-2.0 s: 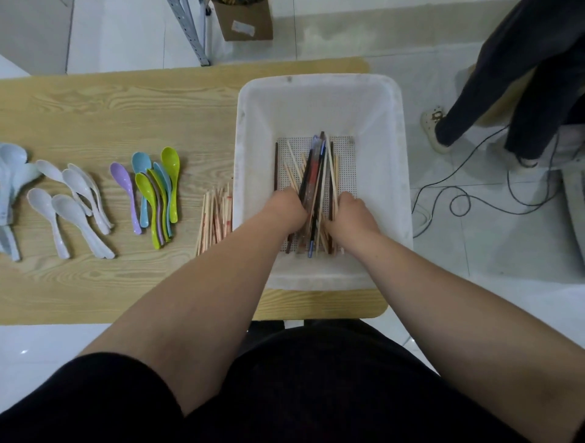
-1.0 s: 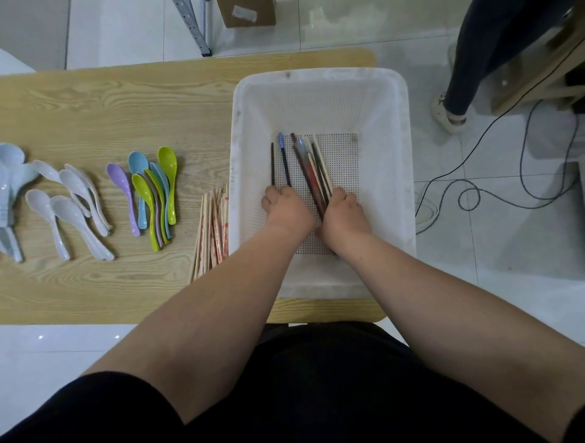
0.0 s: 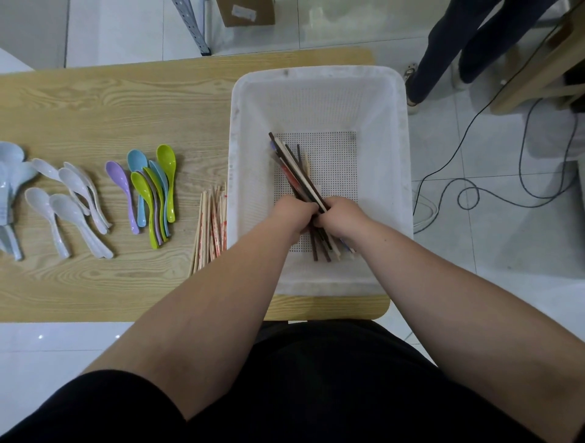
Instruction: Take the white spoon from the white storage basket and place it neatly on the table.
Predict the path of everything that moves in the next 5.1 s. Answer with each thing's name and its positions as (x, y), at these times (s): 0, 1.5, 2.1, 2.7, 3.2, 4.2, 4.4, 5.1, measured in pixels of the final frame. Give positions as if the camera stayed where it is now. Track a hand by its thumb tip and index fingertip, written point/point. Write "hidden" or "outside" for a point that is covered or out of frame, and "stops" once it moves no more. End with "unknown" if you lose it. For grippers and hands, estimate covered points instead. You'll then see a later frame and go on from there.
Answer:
bundle of mixed chopsticks: (307, 194) (182, 168) (226, 219) (232, 222) (223, 226) (229, 228) (235, 226) (242, 217)
left hand: (317, 212)/(319, 208) (161, 202)/(164, 186) (206, 248)/(208, 239) (200, 258)/(198, 228) (199, 273)/(199, 238) (210, 265)/(198, 248) (219, 272)/(209, 253) (86, 370)/(87, 341)
right hand: (315, 221)/(310, 212) (165, 211)/(161, 202) (213, 256)/(212, 240) (224, 263)/(240, 228) (204, 296)/(190, 272) (245, 294)/(229, 268) (262, 286)/(257, 249) (122, 347)/(133, 334)

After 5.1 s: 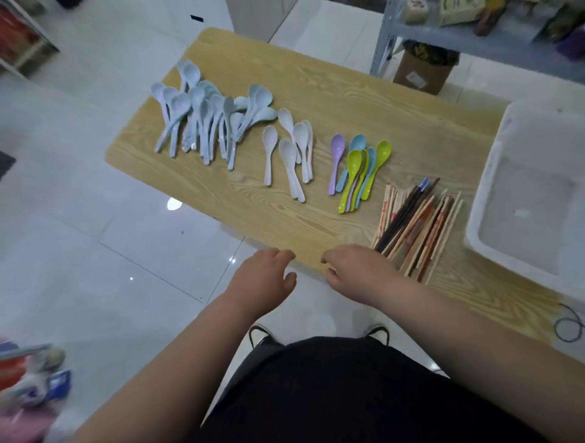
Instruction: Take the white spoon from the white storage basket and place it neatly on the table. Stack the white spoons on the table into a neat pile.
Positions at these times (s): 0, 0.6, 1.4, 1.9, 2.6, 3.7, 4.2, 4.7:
first bunch of white spoons: hidden hidden (156, 103) (166, 109) (174, 120) (140, 113) (131, 112) (116, 103)
left hand: (293, 270)/(292, 250) (165, 231)/(175, 216) (128, 143)/(139, 138) (174, 100)/(185, 88) (165, 106)/(175, 107) (143, 86)/(156, 98) (135, 105)/(139, 105) (114, 94)/(117, 91)
right hand: (329, 268)/(327, 264) (195, 232)/(201, 222) (188, 138)/(200, 132) (219, 132)/(226, 135) (206, 142)/(211, 132) (145, 129)/(149, 125) (121, 133)/(135, 127) (114, 116)/(127, 124)

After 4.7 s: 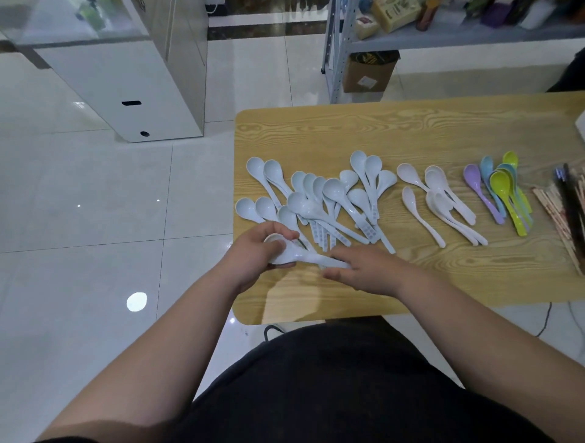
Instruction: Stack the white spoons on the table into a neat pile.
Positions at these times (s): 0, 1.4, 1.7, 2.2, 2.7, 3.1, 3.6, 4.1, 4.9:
first bunch of white spoons: (303, 255) (314, 140) stops
second bunch of white spoons: (346, 206) (346, 206) (346, 206) (346, 206) (342, 204) (342, 206) (315, 222) (295, 245) (290, 235)
left hand: (281, 245)/(292, 240) (301, 143)/(295, 122) (303, 143)/(296, 119) (297, 143)/(294, 121) (306, 220)/(305, 197) (299, 224)/(306, 208) (291, 233)/(294, 225) (284, 213)/(285, 203) (266, 231)/(278, 207)
right hand: (320, 273)/(330, 272) (330, 139)/(327, 126) (327, 139)/(327, 124) (325, 141)/(330, 124) (356, 220)/(352, 205) (359, 216)/(354, 210) (331, 236)/(321, 231) (302, 262)/(292, 249) (325, 240)/(323, 252)

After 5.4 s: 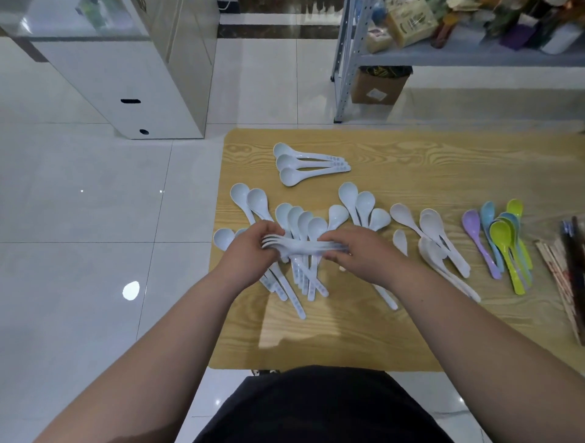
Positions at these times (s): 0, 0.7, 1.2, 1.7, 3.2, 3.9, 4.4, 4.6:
second bunch of white spoons: (302, 246) (310, 181) (303, 178) (304, 177) stops
left hand: (276, 251)/(284, 236) (289, 183)/(290, 173) (286, 183)/(279, 160) (288, 179)/(280, 166) (297, 176)/(289, 156) (302, 176)/(296, 147) (305, 179)/(301, 148) (304, 177)/(299, 151)
right hand: (324, 251)/(319, 243) (330, 184)/(326, 177) (313, 181)/(305, 164) (313, 181)/(315, 161) (312, 178)/(313, 153) (308, 178)/(315, 149) (308, 181)/(313, 148) (310, 183)/(314, 149)

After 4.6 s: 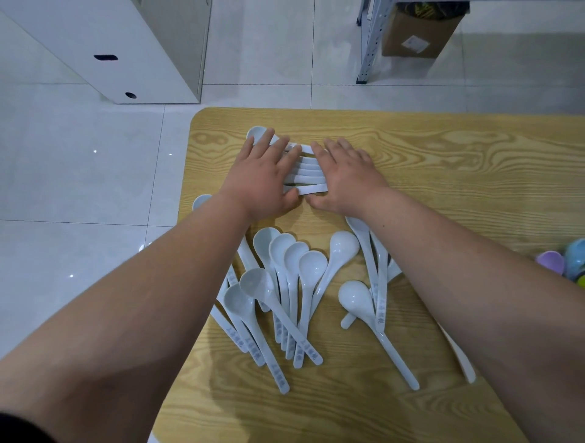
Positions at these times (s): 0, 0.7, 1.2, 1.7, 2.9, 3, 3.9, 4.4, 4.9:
first bunch of white spoons: (307, 162) (295, 157) stops
third bunch of white spoons: (278, 311) (275, 306) (269, 327) (262, 330) (197, 406) (201, 407) (238, 382) (261, 356) (290, 277)
left hand: (297, 188)/(294, 147) (241, 294)/(235, 268) (229, 316)/(223, 317) (174, 285)/(169, 266) (141, 406)/(159, 389) (143, 404)/(165, 389) (201, 390)/(217, 359) (238, 351)/(246, 342) (256, 284)/(263, 265)
right hand: (307, 195)/(317, 142) (279, 337)/(286, 306) (282, 360)/(279, 352) (255, 367)/(269, 334) outside outside outside/(241, 411) (277, 404)/(281, 401) (305, 298)/(316, 290)

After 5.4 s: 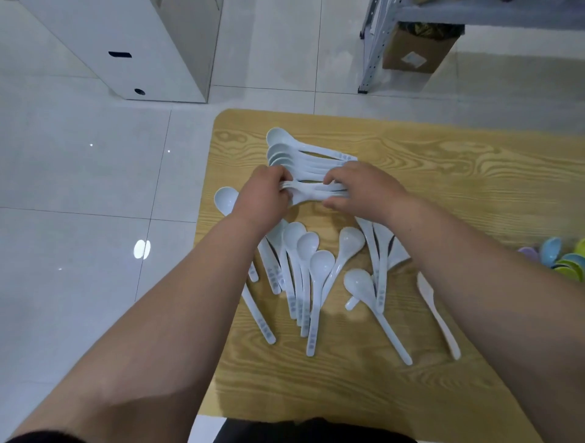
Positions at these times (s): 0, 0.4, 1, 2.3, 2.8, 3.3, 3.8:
left hand: (285, 191)/(288, 181) (281, 198)/(278, 186) (273, 192)/(274, 178) (280, 188)/(286, 140) (302, 197)/(290, 136) (292, 188)/(280, 145) (295, 191)/(290, 141)
right hand: (323, 201)/(325, 182) (323, 178)/(322, 141) (307, 205)/(315, 156) (356, 205)/(359, 179) (319, 199)/(330, 155) stops

